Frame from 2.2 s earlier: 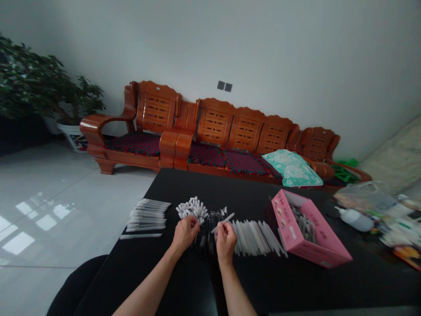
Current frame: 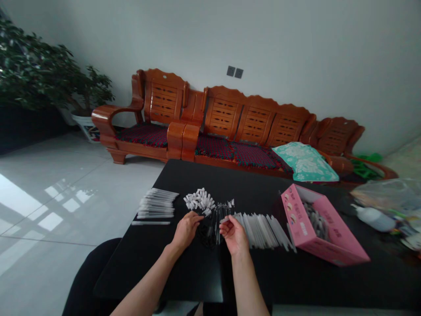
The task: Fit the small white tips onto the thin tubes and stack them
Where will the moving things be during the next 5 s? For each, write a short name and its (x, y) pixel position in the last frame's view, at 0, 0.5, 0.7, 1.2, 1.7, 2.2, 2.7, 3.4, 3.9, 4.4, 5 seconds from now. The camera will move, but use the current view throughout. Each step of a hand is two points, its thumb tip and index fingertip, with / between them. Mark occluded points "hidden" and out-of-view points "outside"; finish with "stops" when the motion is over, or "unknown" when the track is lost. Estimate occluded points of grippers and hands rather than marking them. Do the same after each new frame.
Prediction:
translucent pen tube: (226, 219) (224, 216) (221, 213) stops
left hand: (198, 223)/(206, 219) (201, 220)/(202, 218) (203, 220)/(202, 217) (205, 221)/(204, 219) (205, 221)/(204, 218) (206, 220)/(204, 217) (205, 216)/(204, 217) (205, 215)/(206, 215) (206, 215)/(204, 223) stops
right hand: (229, 216)/(227, 217) (223, 214)/(221, 216) (218, 211)/(216, 214) stops

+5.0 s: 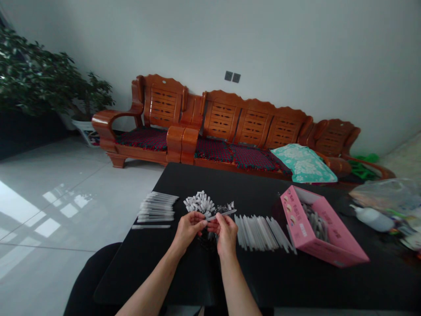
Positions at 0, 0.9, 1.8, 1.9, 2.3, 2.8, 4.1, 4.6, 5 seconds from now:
translucent pen tube: (221, 215) (221, 215) (221, 215) (221, 215) (221, 215) (220, 216) (221, 227) stops
left hand: (208, 220)/(205, 221) (205, 218)/(203, 223) (205, 218)/(204, 225) (206, 219)/(203, 225) (206, 220)/(204, 226) (206, 222)/(205, 227) (197, 219)/(202, 215) (203, 216)/(206, 213) (208, 214)/(211, 212)
right hand: (219, 213)/(216, 216) (218, 212)/(215, 217) (218, 213)/(215, 217) (218, 213)/(215, 217) (217, 212)/(215, 218) (217, 213)/(215, 219) (219, 224)/(218, 232) stops

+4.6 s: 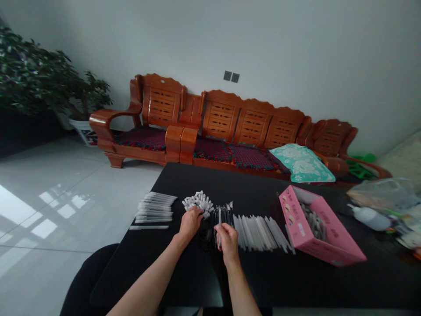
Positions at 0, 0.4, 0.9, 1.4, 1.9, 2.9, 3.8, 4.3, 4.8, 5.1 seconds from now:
translucent pen tube: (220, 227) (219, 228) (216, 229) (202, 225) (202, 225) (200, 222) (154, 203) (143, 194) (151, 199) (153, 200)
small white pen tip: hidden hidden (201, 205) (196, 209) (196, 210) (195, 210) (156, 189) (135, 196) (142, 198) hidden
left hand: (201, 216)/(204, 213) (206, 214)/(210, 212) (202, 209)/(205, 204) (197, 209)/(198, 205) (197, 208)/(199, 209) (200, 214)/(198, 205) (160, 194)/(158, 185) (146, 193)/(141, 191) (145, 198)/(141, 196) (145, 200)/(142, 197)
right hand: (217, 224)/(216, 231) (217, 225)/(216, 232) (214, 227)/(214, 236) (203, 231)/(203, 242) (203, 230)/(202, 241) (201, 225)/(199, 238) (213, 227)/(209, 228) (218, 229)/(214, 230) (228, 228)/(224, 228) (241, 229)/(238, 230)

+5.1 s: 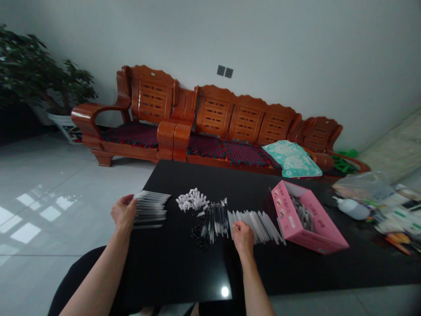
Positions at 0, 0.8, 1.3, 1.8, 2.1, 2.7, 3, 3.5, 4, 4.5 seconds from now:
translucent pen tube: (232, 226) (228, 220) (216, 222) (216, 222) (217, 223) (231, 205) (233, 204) (227, 205) (210, 213) (220, 217)
left hand: (136, 199)/(133, 197) (172, 207)/(174, 200) (199, 222)/(202, 219) (210, 223)/(208, 224) (205, 218)/(204, 220) (193, 223)/(194, 225) (192, 226)/(194, 229) (195, 226)/(196, 229) (205, 220)/(202, 215) (190, 212)/(191, 210)
right hand: (235, 225)/(232, 226) (227, 224)/(227, 228) (219, 226)/(218, 221) (217, 226)/(217, 222) (218, 226)/(218, 222) (227, 206)/(227, 207) (227, 204)/(229, 205) (222, 208)/(223, 207) (208, 215)/(208, 216) (219, 217)/(220, 217)

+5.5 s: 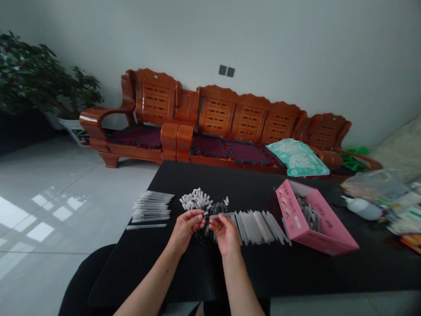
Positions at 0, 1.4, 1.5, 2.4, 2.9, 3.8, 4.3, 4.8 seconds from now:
left hand: (203, 216)/(204, 212) (205, 217)/(204, 215) (205, 216)/(205, 214) (203, 211)/(203, 220) stops

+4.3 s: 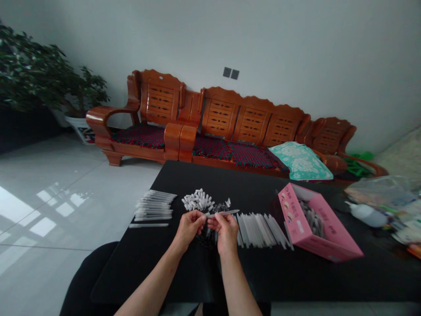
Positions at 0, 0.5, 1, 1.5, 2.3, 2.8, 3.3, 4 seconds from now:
translucent pen tube: (224, 214) (223, 215) (222, 216) (221, 219) (225, 217) (211, 222) (197, 220) (197, 220)
left hand: (208, 216)/(205, 222) (208, 217)/(205, 222) (207, 219)/(204, 227) (206, 226)/(208, 231) (187, 211)/(189, 205) (190, 212)/(190, 208) (186, 207)/(188, 204) (186, 206)/(188, 205)
right hand: (217, 212)/(219, 214) (217, 213)/(218, 215) (216, 214)/(217, 217) (216, 218)/(218, 221) (220, 218)/(220, 220) (211, 220)/(206, 223) (202, 225)/(198, 230) (202, 225)/(198, 231)

